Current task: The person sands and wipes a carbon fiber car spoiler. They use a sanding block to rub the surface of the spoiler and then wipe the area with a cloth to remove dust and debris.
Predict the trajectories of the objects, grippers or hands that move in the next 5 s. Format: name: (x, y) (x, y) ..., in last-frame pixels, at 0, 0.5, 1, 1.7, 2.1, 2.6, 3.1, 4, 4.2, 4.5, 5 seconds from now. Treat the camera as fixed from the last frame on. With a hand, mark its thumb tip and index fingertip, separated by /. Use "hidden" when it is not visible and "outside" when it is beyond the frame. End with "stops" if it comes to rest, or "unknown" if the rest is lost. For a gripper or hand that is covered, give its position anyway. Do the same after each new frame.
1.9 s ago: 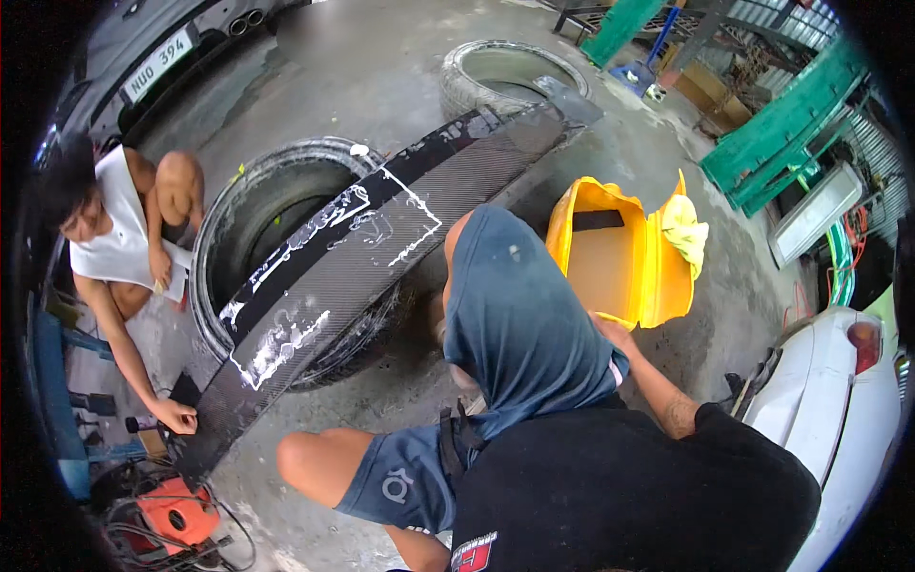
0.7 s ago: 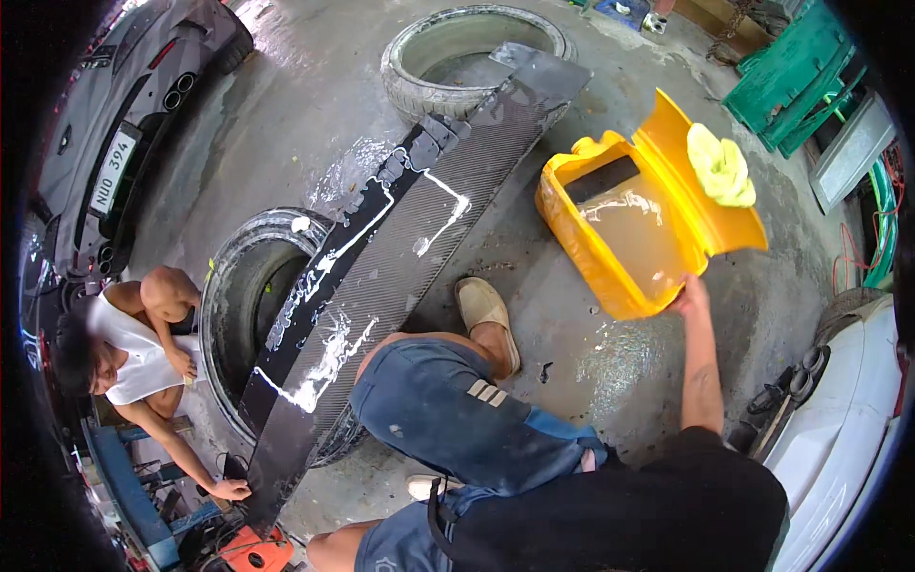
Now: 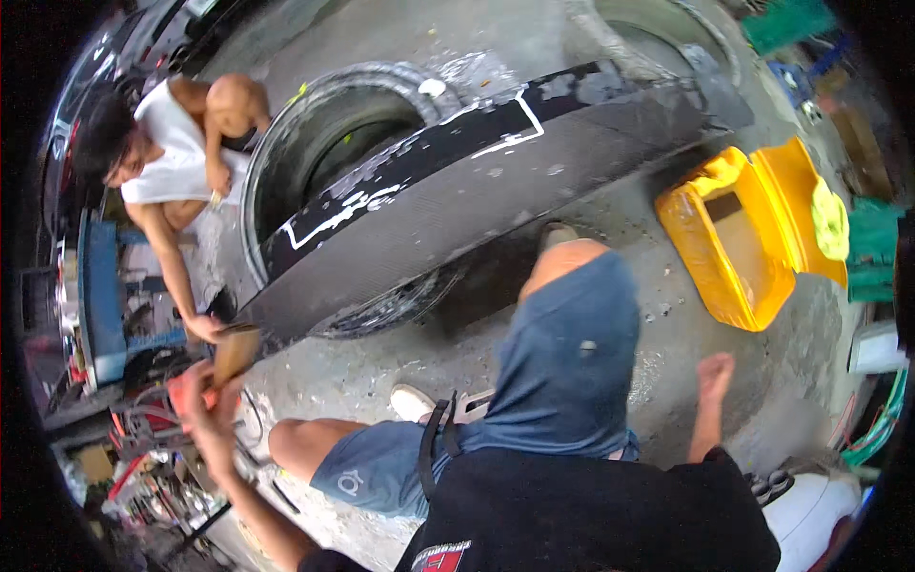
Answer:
wooden sanding block with sandpaper: (229, 365) (403, 351) (399, 389) (423, 413) (429, 364) (436, 350) (425, 369) (441, 384) (429, 366) (423, 369) (422, 354)
left hand: (233, 384)/(220, 368) (403, 363)/(397, 346) (408, 401)/(389, 386) (431, 410)/(395, 404) (434, 362)/(401, 346) (461, 344)/(411, 339) (399, 370)/(395, 354) (415, 388)/(413, 365) (445, 369)/(418, 356) (439, 370)/(413, 360) (434, 353)/(410, 345)
right hand: (727, 357)/(717, 353) (672, 253)/(673, 255) (642, 181)/(645, 183) (612, 224)/(608, 219) (460, 299)/(445, 263) (436, 325)/(441, 312) (441, 290)/(430, 277) (429, 373)/(423, 344) (423, 372)/(419, 342) (424, 370)/(413, 340) (744, 183)/(740, 196)

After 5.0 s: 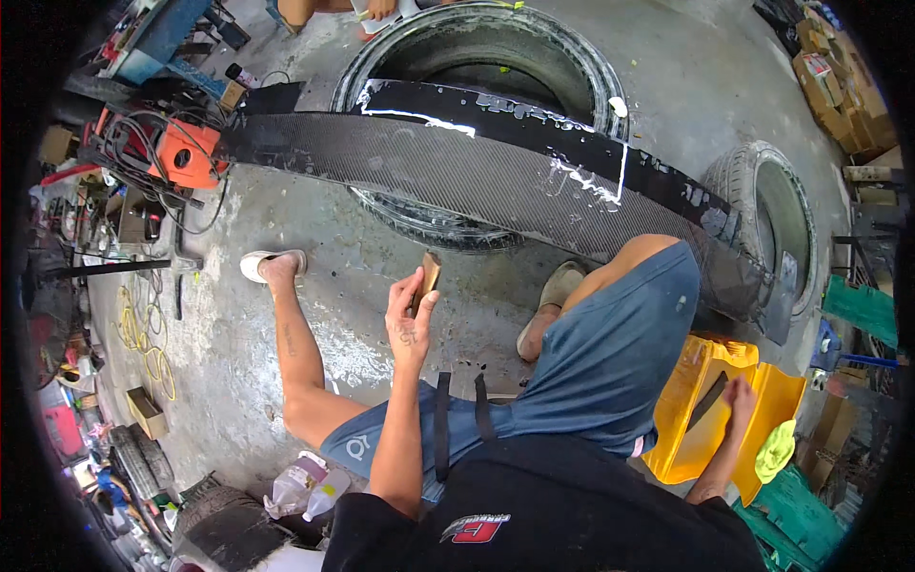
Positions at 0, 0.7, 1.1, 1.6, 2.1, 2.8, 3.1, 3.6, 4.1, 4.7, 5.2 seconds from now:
wooden sanding block with sandpaper: (423, 286) (568, 234) (451, 197) (392, 302) (396, 305) (403, 300) (404, 308) (445, 321) (439, 319) (438, 323) (437, 315)
left hand: (435, 294)/(420, 270) (603, 239)/(606, 201) (495, 182)/(480, 151) (405, 293)/(388, 275) (412, 284)/(395, 267) (422, 282)/(407, 265) (425, 292)/(409, 272) (464, 312)/(451, 289) (455, 311)/(441, 290) stops
right hand: (741, 369)/(730, 375) (738, 318)/(726, 306) (532, 150)/(532, 145) (353, 204)/(355, 159) (395, 211)/(373, 183) (379, 194)/(361, 169) (427, 205)/(411, 177) (457, 224)/(452, 190) (443, 217)/(444, 179) (452, 171)/(470, 136) (484, 152)/(498, 122)

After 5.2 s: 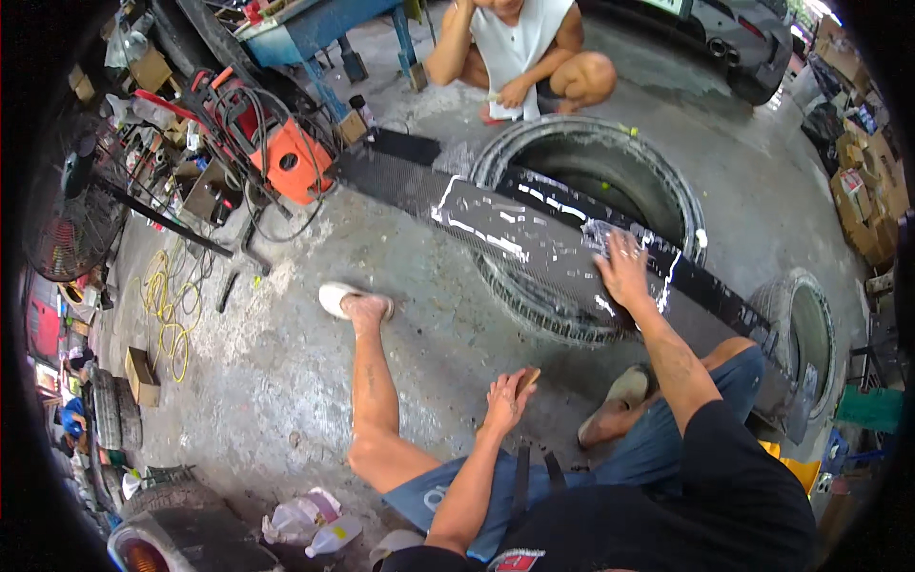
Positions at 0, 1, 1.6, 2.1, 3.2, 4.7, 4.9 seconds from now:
right hand: (597, 258)/(611, 235) (611, 240)/(638, 222) (493, 273)/(493, 240) (538, 301)/(544, 264) (569, 321)/(577, 283) (484, 279)/(465, 255) (485, 289)/(478, 255)

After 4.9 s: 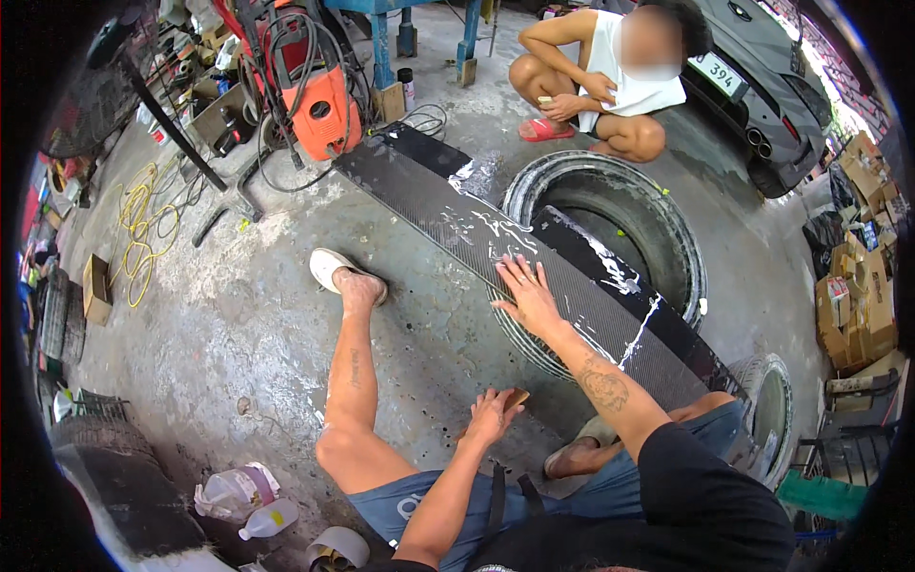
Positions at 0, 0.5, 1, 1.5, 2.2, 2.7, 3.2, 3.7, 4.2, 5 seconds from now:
right hand: (498, 301)/(500, 266) (541, 324)/(550, 290) (473, 276)/(471, 243) (423, 231)/(418, 206) (495, 305)/(491, 267) (491, 297)/(486, 259) (486, 303)/(484, 263) unknown

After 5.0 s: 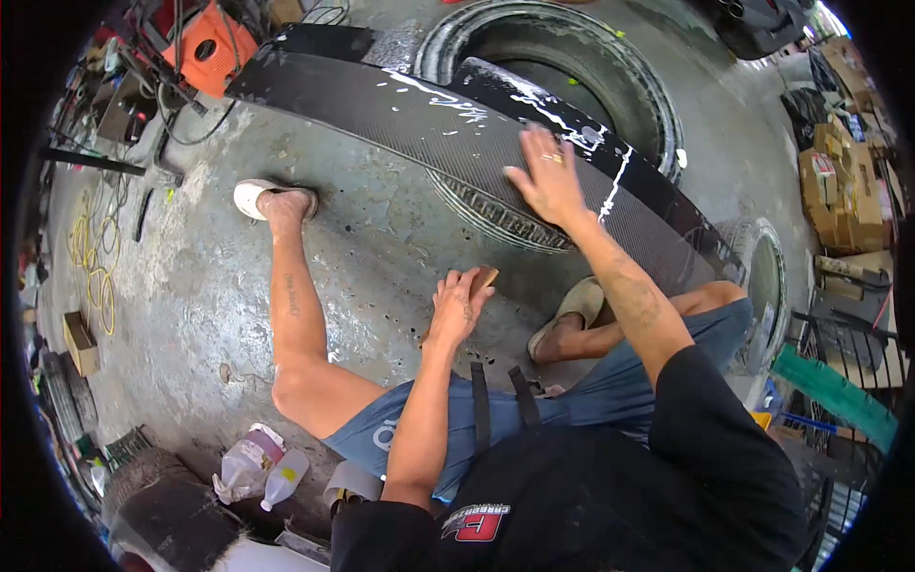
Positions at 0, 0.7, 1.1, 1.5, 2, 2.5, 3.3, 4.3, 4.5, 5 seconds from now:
wooden sanding block with sandpaper: (465, 300) (447, 309) (468, 263) (486, 254) (445, 241) (435, 245) (443, 246) (436, 244) stops
left hand: (488, 291)/(476, 271) (470, 298)/(456, 276) (484, 258)/(466, 245) (503, 253)/(485, 237) (452, 235)/(437, 224) (440, 239)/(426, 228) (451, 240)/(433, 230) (443, 240)/(425, 229) stops
right hand: (506, 175)/(524, 139) (520, 221)/(516, 187) (558, 229)/(553, 197) (576, 241)/(569, 208) (564, 232)/(562, 198) (527, 226)/(517, 192) unknown

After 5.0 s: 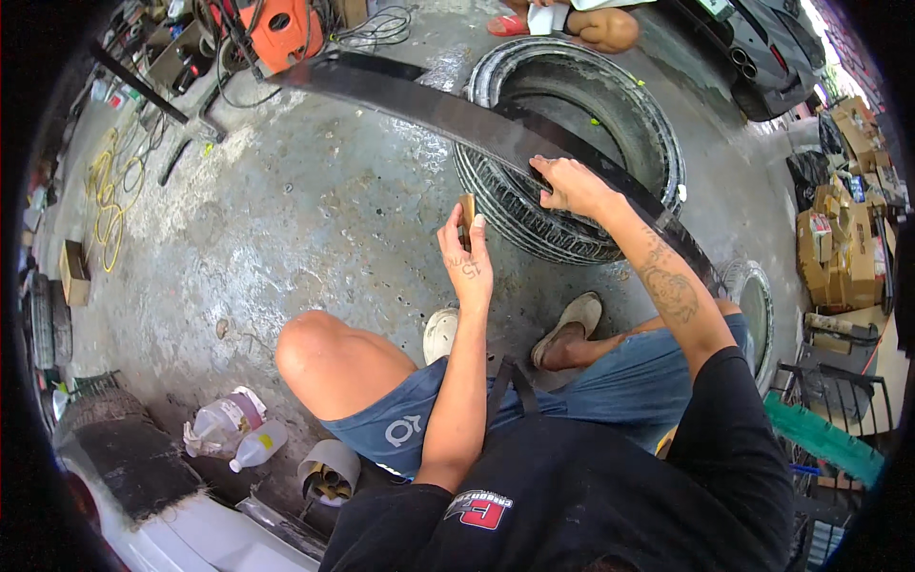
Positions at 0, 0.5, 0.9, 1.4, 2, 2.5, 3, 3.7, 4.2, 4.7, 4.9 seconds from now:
carbon fiber spoiler: (550, 154) (549, 172) (540, 160) (592, 194) (636, 220) (613, 226) (617, 228) (566, 203) (549, 188) stops
wooden sanding block with sandpaper: (467, 223) (469, 213) (473, 177) (447, 169) (448, 135) (494, 139) (506, 140) (512, 201) (508, 168) (527, 179) (487, 160)
left hand: (476, 220)/(458, 208) (469, 169)/(457, 151) (479, 129)/(468, 110) (451, 123)/(442, 110) (452, 81)/(457, 82) (510, 85)/(509, 85) (526, 86)/(519, 84) (534, 185)/(506, 114) (513, 181)/(513, 100) (527, 193)/(548, 127) (497, 175)/(507, 107)
right hand: (544, 196)/(539, 167) (556, 211)/(539, 175) (580, 202)/(562, 161) (695, 236)/(698, 214) (742, 293)/(734, 292) (752, 343)/(744, 341) (757, 333)/(749, 347) (637, 218)/(647, 219) (642, 217)/(650, 211) stops

